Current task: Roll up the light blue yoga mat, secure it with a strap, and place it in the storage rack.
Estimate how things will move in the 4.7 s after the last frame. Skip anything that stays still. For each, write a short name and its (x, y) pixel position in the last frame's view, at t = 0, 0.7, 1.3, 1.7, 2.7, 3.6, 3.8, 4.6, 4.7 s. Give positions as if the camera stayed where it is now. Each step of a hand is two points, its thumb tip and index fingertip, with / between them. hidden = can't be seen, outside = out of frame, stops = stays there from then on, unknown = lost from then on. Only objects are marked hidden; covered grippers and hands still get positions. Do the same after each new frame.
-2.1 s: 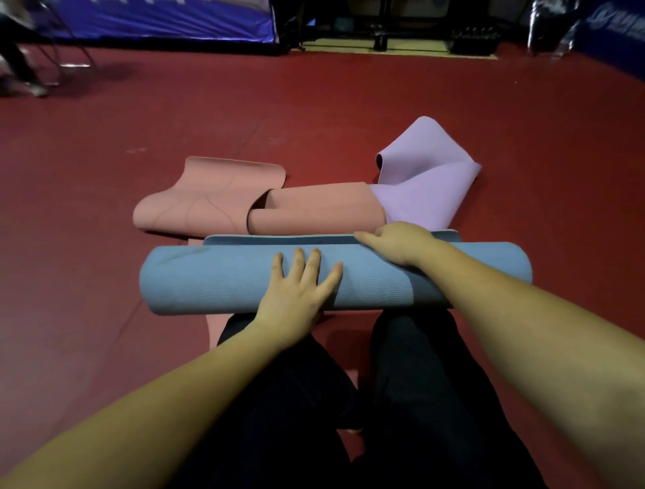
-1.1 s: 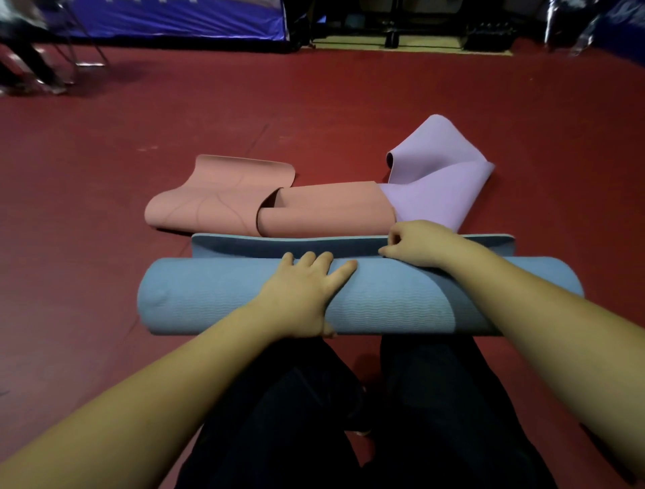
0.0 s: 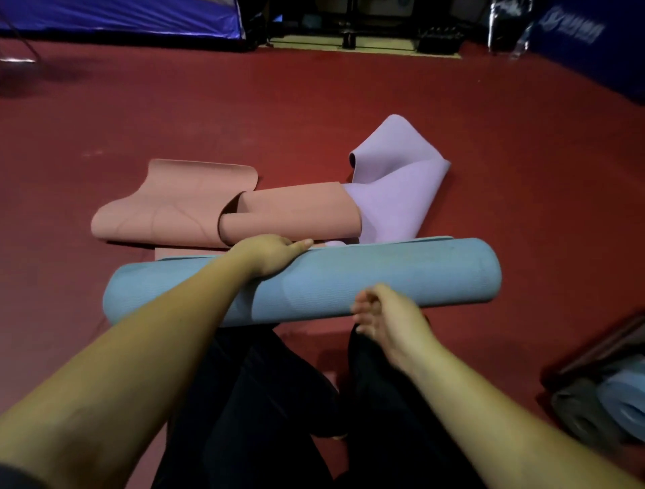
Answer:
light blue yoga mat: (304, 282) (377, 169) (397, 266) (423, 280) (447, 280) (525, 331) (529, 351) (521, 345) (519, 334)
black elastic strap loop: hidden hidden hidden hidden hidden (596, 481) (557, 468) (541, 448) (566, 436)
left hand: (311, 240)/(294, 259) (337, 132)/(338, 143) (375, 180)/(400, 194) (415, 207)/(424, 201) (450, 221)/(452, 221) (562, 314)/(557, 308) (566, 337)/(561, 331) (568, 338)/(562, 332) (564, 332)/(562, 321)
right hand: (367, 290)/(357, 297) (412, 187)/(380, 178) (451, 230)/(430, 225) (456, 221)/(453, 206) (483, 228)/(470, 227) (556, 381)/(543, 377) (535, 465)/(529, 461) (521, 457)/(523, 470) (540, 446)/(535, 455)

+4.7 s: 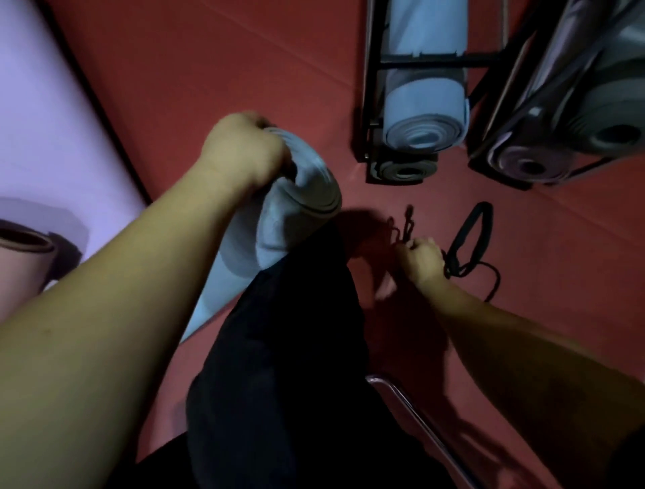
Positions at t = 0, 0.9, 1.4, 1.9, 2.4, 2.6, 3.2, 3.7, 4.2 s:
light blue yoga mat: (268, 227) outside outside outside outside outside outside outside outside
black elastic strap loop: (405, 228) hidden hidden hidden hidden hidden hidden hidden outside
left hand: (299, 168)/(287, 146) outside outside outside outside outside outside outside outside
right hand: (399, 248)/(402, 257) outside outside outside outside outside outside outside outside

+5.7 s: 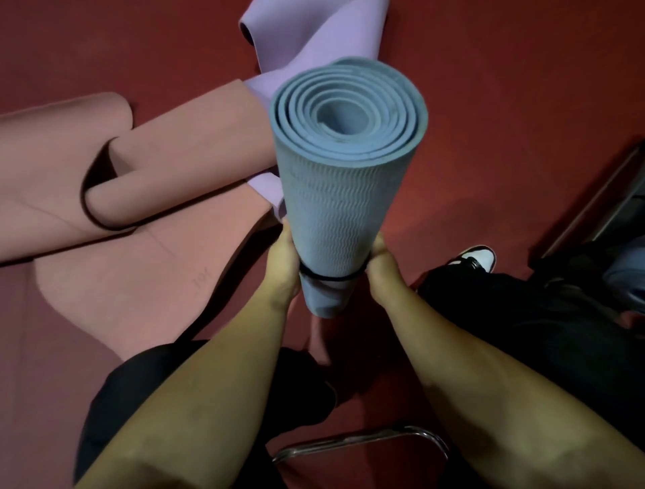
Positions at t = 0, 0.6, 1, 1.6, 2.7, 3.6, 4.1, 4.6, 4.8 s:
light blue yoga mat: (338, 222) (359, 160) outside hidden hidden outside outside outside outside
black elastic strap loop: (333, 277) (341, 222) (542, 153) hidden hidden hidden hidden hidden hidden
left hand: (298, 219)/(315, 227) (273, 170)/(318, 183) (449, 140)/(416, 101) outside outside outside outside outside outside
right hand: (370, 229)/(352, 236) (423, 188)/(376, 191) (606, 162)/(487, 147) outside outside outside outside outside outside

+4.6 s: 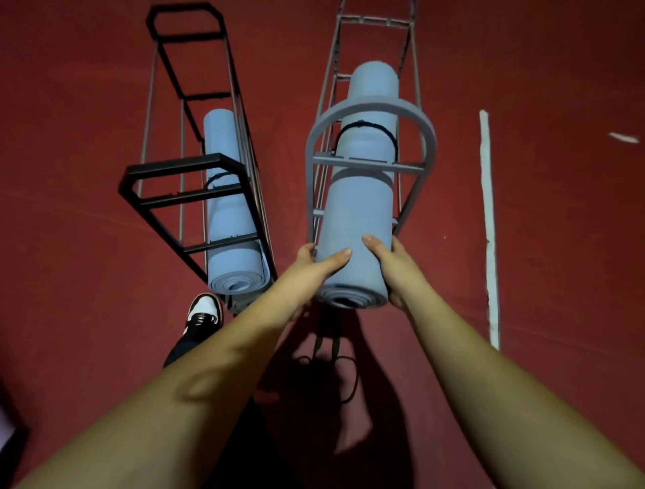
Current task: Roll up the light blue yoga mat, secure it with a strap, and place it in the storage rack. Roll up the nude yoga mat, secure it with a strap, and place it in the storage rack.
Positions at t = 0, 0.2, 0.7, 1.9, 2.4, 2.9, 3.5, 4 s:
light blue yoga mat: (363, 179) (361, 155) (365, 140) (278, 185) hidden hidden hidden hidden
black elastic strap loop: (366, 125) (385, 117) (364, 92) (254, 135) hidden hidden hidden hidden
left hand: (350, 249)/(323, 244) (347, 225)/(329, 232) (351, 210)/(347, 222) (44, 385)/(62, 396) outside outside outside outside
right hand: (360, 239)/(368, 236) (361, 198)/(371, 209) (365, 215)/(353, 226) (99, 381)/(103, 391) outside outside outside outside

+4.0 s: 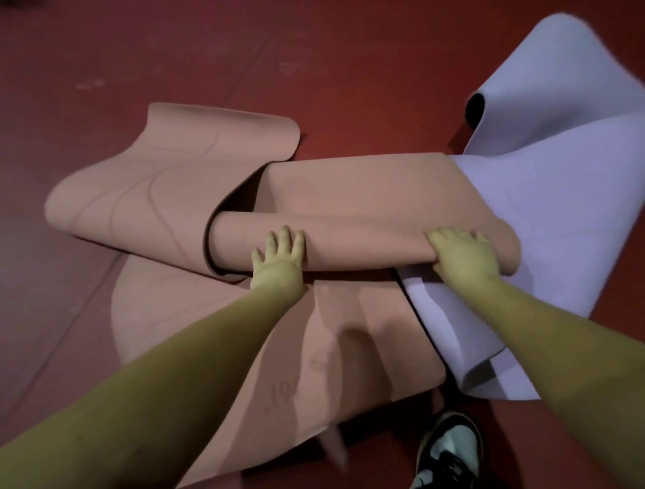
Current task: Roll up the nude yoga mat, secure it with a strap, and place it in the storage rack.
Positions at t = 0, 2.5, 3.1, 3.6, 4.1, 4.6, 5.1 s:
nude yoga mat with line pattern: (161, 197) (308, 292) (309, 278) (143, 298) (168, 352) (256, 340) (258, 202)
left hand: (305, 285)/(299, 230) outside/(336, 426) (214, 373)/(234, 315) unknown
right hand: (436, 269)/(429, 238) (428, 484)/(415, 405) outside/(403, 457) outside unknown

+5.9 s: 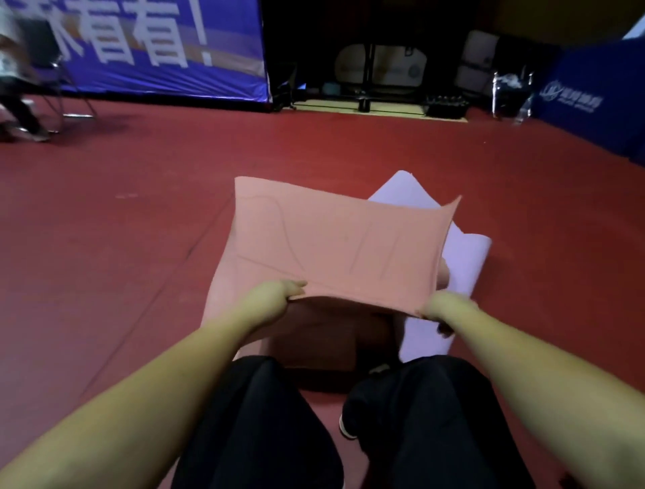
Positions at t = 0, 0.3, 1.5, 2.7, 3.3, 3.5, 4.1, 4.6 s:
nude yoga mat with line pattern: (328, 257) (306, 248) (284, 271) (257, 251) (254, 271) (261, 256) (266, 284) (252, 347)
left hand: (284, 301)/(307, 293) (277, 305)/(291, 308) (223, 341)/(236, 338) (284, 195)/(276, 193) (258, 328)/(258, 322) (248, 274)/(250, 273) (273, 297)/(266, 295) (268, 362)/(252, 377)
right hand: (422, 311)/(429, 319) (385, 251)/(382, 241) (373, 276)/(375, 278) (318, 320)/(325, 321) (322, 311)/(323, 312) (334, 257)/(337, 259) (355, 304)/(363, 307) (336, 361)/(358, 371)

